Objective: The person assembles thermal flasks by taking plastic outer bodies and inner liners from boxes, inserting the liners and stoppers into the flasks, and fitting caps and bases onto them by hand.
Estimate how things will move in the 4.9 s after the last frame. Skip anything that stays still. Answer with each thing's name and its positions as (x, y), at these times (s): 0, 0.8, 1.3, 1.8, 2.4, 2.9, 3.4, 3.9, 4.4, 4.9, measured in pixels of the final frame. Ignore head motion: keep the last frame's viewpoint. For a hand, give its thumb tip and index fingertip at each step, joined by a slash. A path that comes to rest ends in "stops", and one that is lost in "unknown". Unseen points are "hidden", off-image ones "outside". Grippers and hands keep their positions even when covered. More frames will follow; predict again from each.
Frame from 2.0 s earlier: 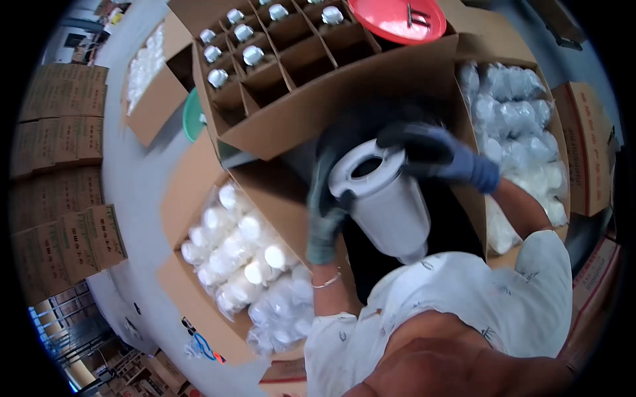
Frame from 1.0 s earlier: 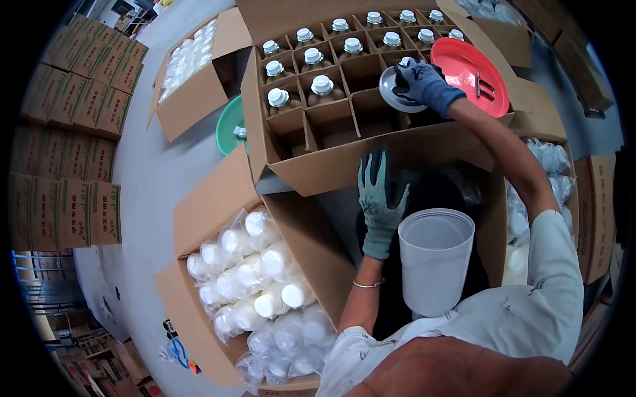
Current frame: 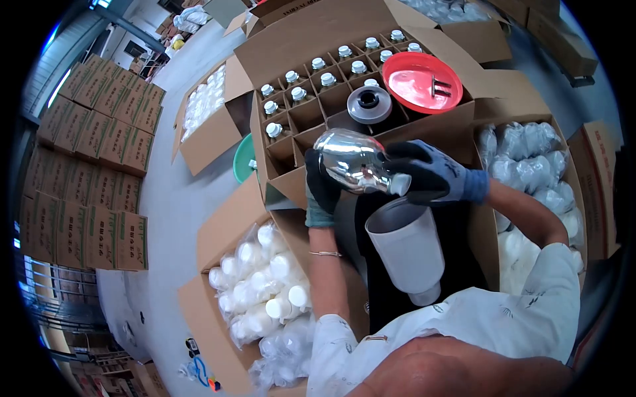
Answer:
gray plastic flask body with handle: (409, 253) (367, 275) (359, 256) (359, 238) (363, 234) (355, 259) (353, 259) (367, 251) (367, 242) (373, 228)
silver glass liner with white stopper: (356, 162) (398, 269) (354, 229) (371, 195) (370, 204) (367, 245) (365, 253) hidden hidden hidden
gray cup-shaped flask cap: (424, 295) (455, 267) (439, 272) (439, 272) (439, 272) (439, 272) (424, 276) (414, 234) (419, 226) (440, 210)
left hand: (317, 157)/(325, 144) (352, 292)/(341, 272) (359, 273)/(346, 253) (360, 264)/(344, 246) (367, 257)/(353, 239) (359, 266)/(346, 250) (360, 272)/(348, 258) (362, 265)/(351, 250) (359, 256)/(350, 240) (341, 246)/(336, 227)
right hand: (408, 193)/(390, 164) (454, 288)/(449, 237) (390, 272)/(373, 213) (379, 229)/(375, 167) (377, 242)/(379, 170) (382, 279)/(369, 217) (434, 282)/(416, 250) (403, 269)/(390, 249) (427, 253)/(433, 214) (444, 198)/(425, 196)

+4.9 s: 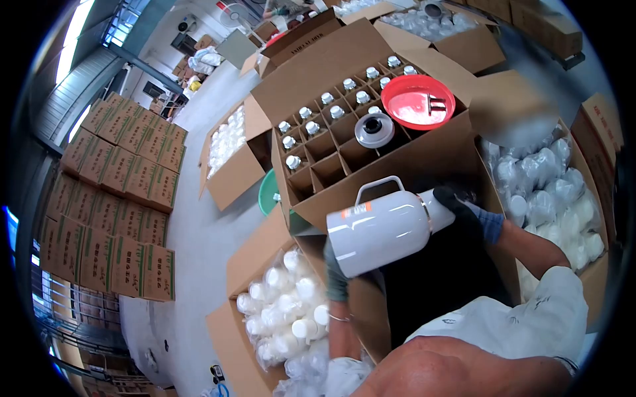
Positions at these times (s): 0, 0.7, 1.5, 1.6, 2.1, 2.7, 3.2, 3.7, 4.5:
gray plastic flask body with handle: (380, 233) (423, 255) (424, 253) (424, 253) (424, 253) (424, 253) (431, 259) (466, 278) (465, 257)
gray round flask base with black center: (374, 130) (371, 131) (377, 159) (372, 170) (379, 149) (414, 220) (426, 226) (499, 248) (494, 230)
gray cup-shaped flask cap: (437, 209) (442, 295) (441, 294) (441, 294) (441, 294) (441, 294) (441, 294) (416, 311) hidden
left hand: (356, 256)/(351, 240) (420, 243)/(430, 223) (376, 175)/(373, 156) (349, 171)/(371, 157) (405, 175)/(390, 143) (413, 243)/(416, 213) (391, 227)/(398, 215) (433, 269)/(430, 257) (430, 258)/(435, 239)
right hand: (438, 197)/(425, 201) (361, 135)/(354, 125) (392, 156)/(379, 145) (396, 174)/(378, 154) (388, 148)/(373, 144) (406, 199)/(397, 189) (419, 228)/(403, 220) (488, 236)/(477, 225) (486, 222)/(472, 212)

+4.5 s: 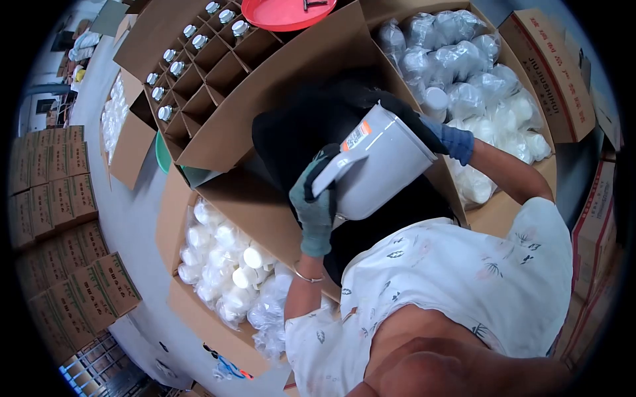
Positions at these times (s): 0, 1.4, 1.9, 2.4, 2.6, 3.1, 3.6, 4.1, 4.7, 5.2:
gray plastic flask body with handle: (376, 167) (366, 167) (359, 152) (367, 182) (338, 188) (333, 181) stops
gray round flask base with black center: (407, 131) (400, 126) (390, 118) (370, 136) (318, 154) (317, 149) (311, 151) (311, 146) (318, 150) (317, 145)
gray cup-shaped flask cap: hidden (328, 211) (343, 220) (359, 229) hidden hidden hidden hidden hidden hidden
left hand: (326, 180)/(326, 155) (318, 151)/(320, 137) (301, 153)/(307, 133) (326, 158)/(319, 143) (275, 142)/(276, 124) (306, 169)/(292, 147) (274, 148)/(282, 131) (289, 166)/(273, 145) (314, 173)/(288, 147) (278, 138)/(294, 126)
right hand: (394, 123)/(373, 111) (417, 164)/(362, 98) (392, 133)/(370, 85) (359, 123)/(344, 111) (323, 153)/(315, 122) (286, 140)/(276, 134) (301, 126)/(302, 123) (285, 136)/(281, 128) (299, 143)/(289, 137) (309, 122)/(313, 121)

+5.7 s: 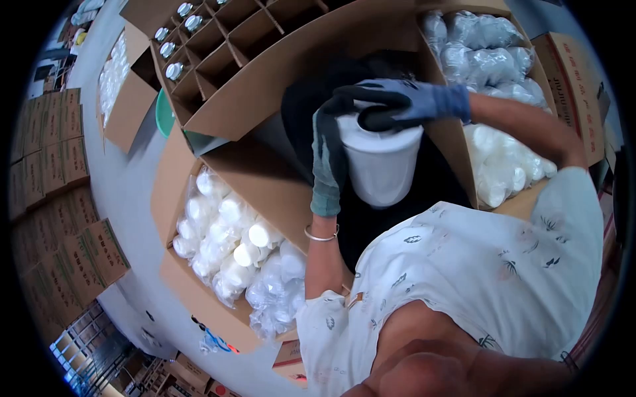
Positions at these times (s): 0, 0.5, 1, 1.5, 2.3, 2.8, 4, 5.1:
gray plastic flask body with handle: (382, 167) (425, 198) (422, 210) (445, 168) (426, 155) (381, 120) (295, 135) (324, 95)
gray round flask base with black center: (378, 121) (473, 175) (461, 182) (485, 153) (481, 137) (433, 96) (304, 92) (368, 69)
gray cup-shaped flask cap: hidden hidden (386, 247) (374, 195) (360, 199) (287, 163) hidden hidden
left hand: (343, 132)/(332, 109) (380, 159)/(385, 150) (387, 209)/(383, 195) (426, 176)/(441, 157) (380, 133)/(386, 117) (332, 121)/(342, 97) (239, 126)/(253, 117) (256, 106)/(263, 87)
right hand: (377, 129)/(344, 96) (463, 208)/(455, 168) (446, 185)/(430, 148) (482, 136)/(457, 115) (476, 144)/(453, 86) (417, 76)/(387, 51) outside (387, 45)/(374, 35)

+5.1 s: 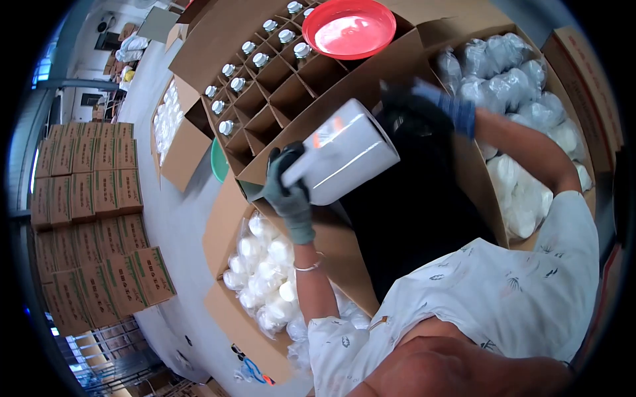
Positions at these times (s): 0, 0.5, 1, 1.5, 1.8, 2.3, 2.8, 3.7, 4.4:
gray plastic flask body with handle: (342, 157) (394, 214) (403, 231) (403, 231) (403, 231) (403, 231) (403, 231) (365, 280) (289, 344)
gray cup-shaped flask cap: hidden (357, 166) (368, 187) (368, 187) (368, 187) (368, 187) (368, 187) (302, 289) (280, 353)
clear plastic bag: hidden hidden hidden (513, 110) (366, 73) (325, 112) (360, 148) (356, 284) (286, 346)
left hand: (291, 168)/(295, 152) (369, 209)/(346, 177) (308, 208)/(302, 193) (334, 148)/(330, 124) (362, 158)/(346, 118) (294, 138)/(293, 126) (351, 205)/(340, 182) (341, 308)/(342, 299) (295, 341)/(298, 341)
right hand: (389, 106)/(379, 97) (403, 91)/(396, 69) (439, 130)/(437, 101) (502, 73)/(496, 76) outside (336, 115)/(312, 83) (411, 142)/(401, 113) (428, 277)/(408, 261) (367, 247)/(341, 250)

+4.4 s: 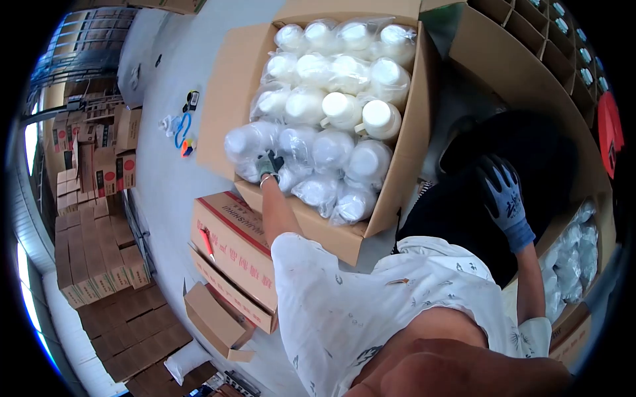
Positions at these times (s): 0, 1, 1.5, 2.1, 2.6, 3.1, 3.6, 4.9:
cream plastic flask body with handle: (378, 125) (435, 126) (512, 220) (537, 250) (604, 225) (545, 249) (553, 247) (571, 229)
cream cup-shaped flask cap: (379, 115) (406, 67) (579, 182) (609, 130) (610, 138) stops
cream round flask base with black center: hidden hidden hidden hidden (616, 205) (556, 195) (569, 202) (573, 191)
left hand: (270, 147)/(270, 150) (385, 127)/(381, 115) (496, 177)/(502, 159) (556, 205)/(564, 186) (545, 164)/(552, 144) (555, 186)/(558, 176) (562, 176)/(564, 165) (563, 184)/(572, 161)
right hand: (486, 192)/(480, 167) (515, 195)/(553, 154) (603, 212)/(599, 190) unknown

